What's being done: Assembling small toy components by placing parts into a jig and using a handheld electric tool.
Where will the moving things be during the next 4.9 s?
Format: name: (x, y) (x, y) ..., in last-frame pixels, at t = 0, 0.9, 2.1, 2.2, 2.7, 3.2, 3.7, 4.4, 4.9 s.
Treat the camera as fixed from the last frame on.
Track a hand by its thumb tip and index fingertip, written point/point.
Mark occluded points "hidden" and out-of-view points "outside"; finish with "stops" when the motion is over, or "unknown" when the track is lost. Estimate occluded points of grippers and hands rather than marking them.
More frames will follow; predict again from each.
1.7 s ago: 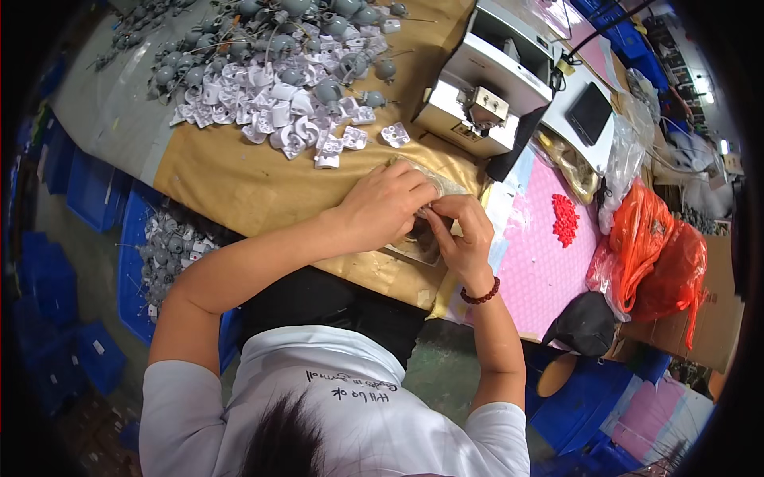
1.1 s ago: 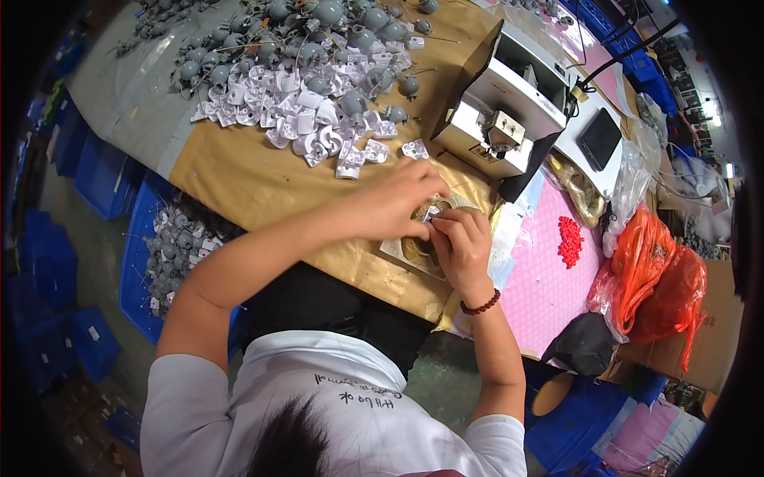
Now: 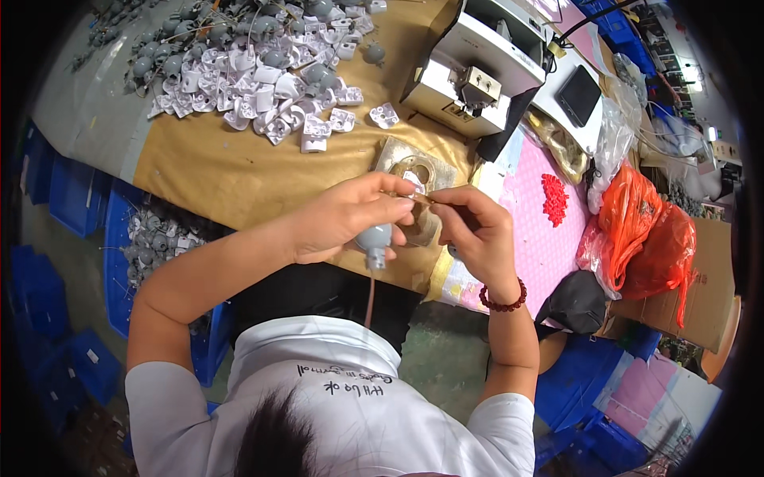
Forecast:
black electric screwdriver: (504, 129) (504, 129) (504, 129) (504, 129) (504, 129) (504, 129) (504, 129) (503, 132) (609, 101)
grey toy body with string: (374, 236) (380, 203) (471, 200) (470, 191) (439, 175) (421, 175) (423, 176) (422, 188) (423, 182)
left hand: (404, 199)/(413, 200) (395, 214)/(399, 186) (385, 208)/(407, 187) (384, 209)/(405, 188) (386, 209)/(397, 196) (384, 209)/(397, 194) (383, 206)/(396, 195) (406, 194)/(421, 171) (407, 193)/(420, 172)
right hand: (436, 211)/(432, 200) (427, 213)/(418, 196) (458, 215)/(459, 187) (459, 202)/(464, 177) (443, 193)/(443, 159) (412, 188)/(434, 180) (412, 188)/(432, 167) (509, 107)/(515, 102) (569, 68)/(609, 55)

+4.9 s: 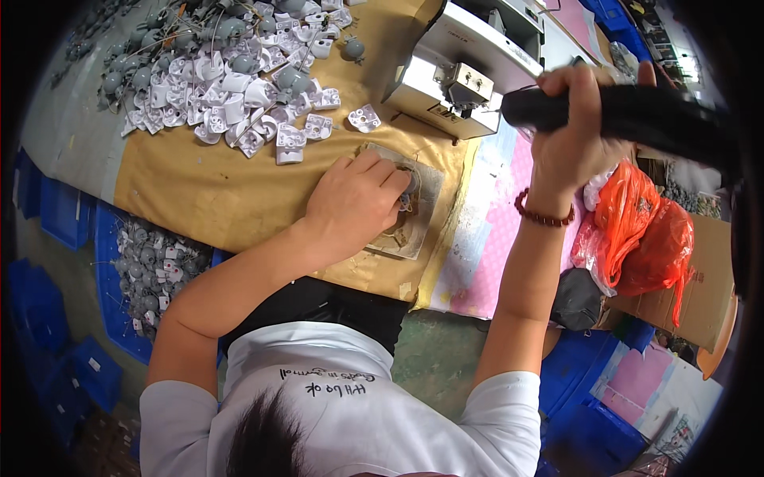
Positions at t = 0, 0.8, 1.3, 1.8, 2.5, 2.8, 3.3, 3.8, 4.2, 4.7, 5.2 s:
black electric screwdriver: (621, 113) (553, 152) (554, 211) (550, 241) (498, 130) stops
white plastic shell: (364, 118) (364, 118) (364, 118) (364, 118) (364, 118) (364, 118) (364, 118) (326, 168) (298, 209) (398, 202) (391, 195)
grey toy body with string: (289, 79) (289, 79) (289, 79) (289, 79) (289, 79) (289, 79) (289, 79) (289, 79) (289, 79) (289, 79) (302, 103)
small red plastic piece: hidden hidden hidden hidden hidden hidden hidden hidden hidden (453, 219) (425, 211)
left hand: (390, 203)/(404, 181) (394, 205)/(401, 182) (390, 206)/(395, 187) (394, 207)/(399, 184) (388, 209)/(400, 186) (392, 207)/(408, 184) (182, 260)/(195, 236) (345, 140)/(366, 130) (277, 233)/(290, 216) (388, 218)/(398, 193) (321, 98)/(316, 71)
right hand: (575, 70)/(621, 56) (455, 145)/(528, 92) (434, 183)/(527, 118) (429, 200)/(527, 149) (513, 153)/(527, 134) (422, 171)/(427, 163) (418, 228)/(417, 210) (537, 226)/(539, 220) (544, 217)/(547, 215) (453, 220)/(457, 213) (398, 213)/(397, 201)

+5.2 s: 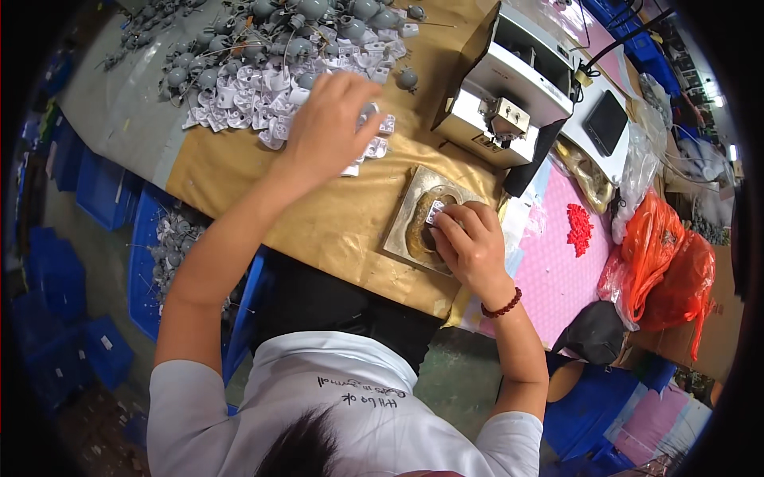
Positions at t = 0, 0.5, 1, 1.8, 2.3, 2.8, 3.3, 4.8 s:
grey toy body with string: (364, 122) (387, 157) (388, 287) hidden hidden (500, 252) (484, 218) (450, 204)
small red plastic piece: (466, 228) (438, 216) (438, 216) hidden hidden hidden hidden hidden
left hand: (380, 119)/(377, 94) (424, 101)/(424, 108) (420, 251)/(432, 257) (408, 234)/(422, 213) (419, 237)/(436, 216) (417, 235)/(439, 217) (416, 238)/(436, 217) (420, 233)/(424, 228)
right hand: (440, 231)/(440, 219) (478, 207)/(499, 179) (457, 245)/(457, 232) (449, 246)/(443, 221) (463, 244)/(455, 228) (484, 247)/(494, 233) (480, 233)/(481, 199) (445, 220)/(452, 189)

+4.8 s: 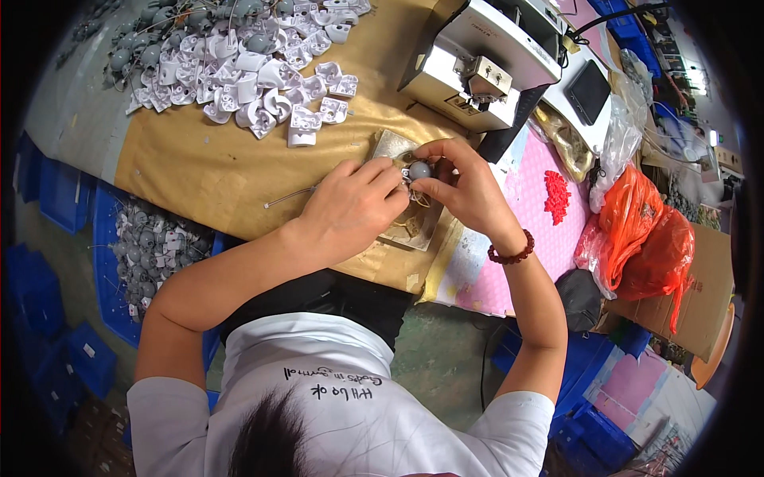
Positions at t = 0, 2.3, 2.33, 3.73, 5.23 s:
black electric screwdriver: (504, 134) (575, 182) (574, 179) (576, 134) (512, 120)
left hand: (388, 207)/(391, 200) (403, 191)/(409, 171) (403, 192)/(410, 172) (401, 189)/(411, 162) (288, 131)/(300, 108)
right hand: (415, 190)/(421, 156) (461, 153)/(562, 105) (459, 154)/(561, 104) (544, 119)/(561, 118) (529, 218)/(532, 212)

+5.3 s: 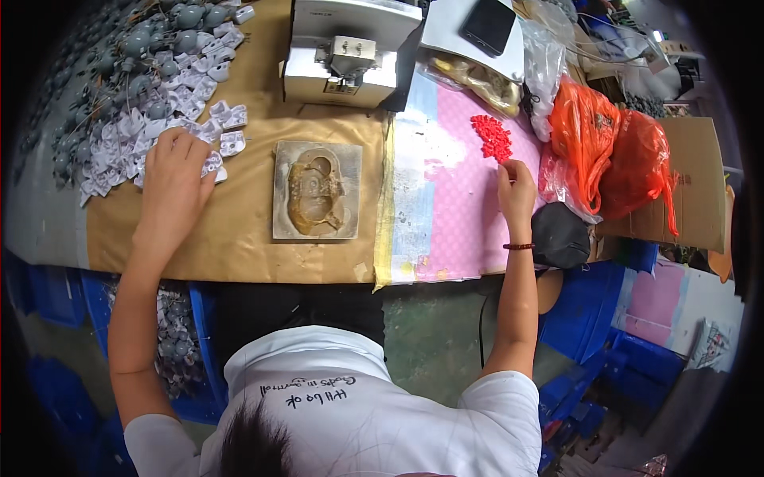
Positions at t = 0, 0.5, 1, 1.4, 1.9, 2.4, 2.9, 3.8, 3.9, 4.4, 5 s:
white plastic shell: (211, 163) (319, 192) (317, 181) (316, 180) (304, 182) (304, 182) (304, 182) (304, 182) (304, 182) (306, 181) (311, 181)
grey toy body with string: hidden hidden hidden hidden (172, 9) hidden (217, 153) (301, 235) (298, 238) (278, 209) (398, 193)
small red plastic piece: hidden (495, 155) (410, 163) (314, 180) (302, 185) (302, 185) (302, 185) hidden hidden hidden hidden
left hand: (204, 174)/(204, 152) (310, 205)/(314, 184) (267, 166)/(269, 130) (157, 78)/(149, 72) (134, 40)/(136, 44) unknown
right hand: (496, 168)/(500, 165) (491, 158)/(495, 156) (333, 197)/(325, 187) (333, 197)/(322, 180) (339, 171)/(337, 146) (333, 161)/(330, 137) (321, 121)/(311, 81) (338, 195)/(317, 181) (343, 198)/(316, 183) (340, 215)/(321, 187) (383, 198)/(382, 180)

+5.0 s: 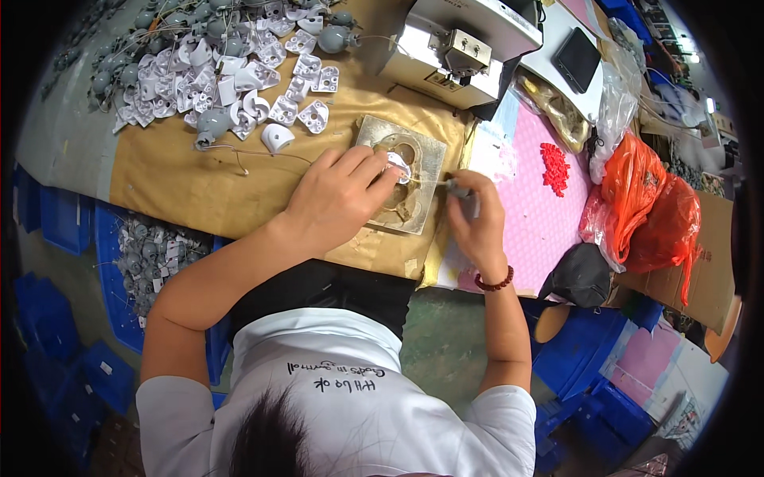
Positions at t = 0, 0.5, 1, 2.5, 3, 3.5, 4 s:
black electric screwdriver: (494, 98) (494, 98) (494, 98) (568, 104) (568, 141) (571, 187) (567, 177)
grey toy body with string: (467, 200) (416, 163) (418, 152) (407, 158) stops
left hand: (370, 194)/(394, 171) (369, 193)/(387, 173) (389, 178)/(401, 153) (392, 179)/(398, 155) (394, 176)/(398, 155) (391, 179)/(395, 158) (391, 176)/(399, 153)
right hand: (449, 200)/(455, 183) (417, 179)/(421, 140) (415, 160)/(430, 123) (477, 94)/(536, 39) (452, 123)/(537, 64) (426, 164)/(512, 95) (437, 157)/(523, 91)

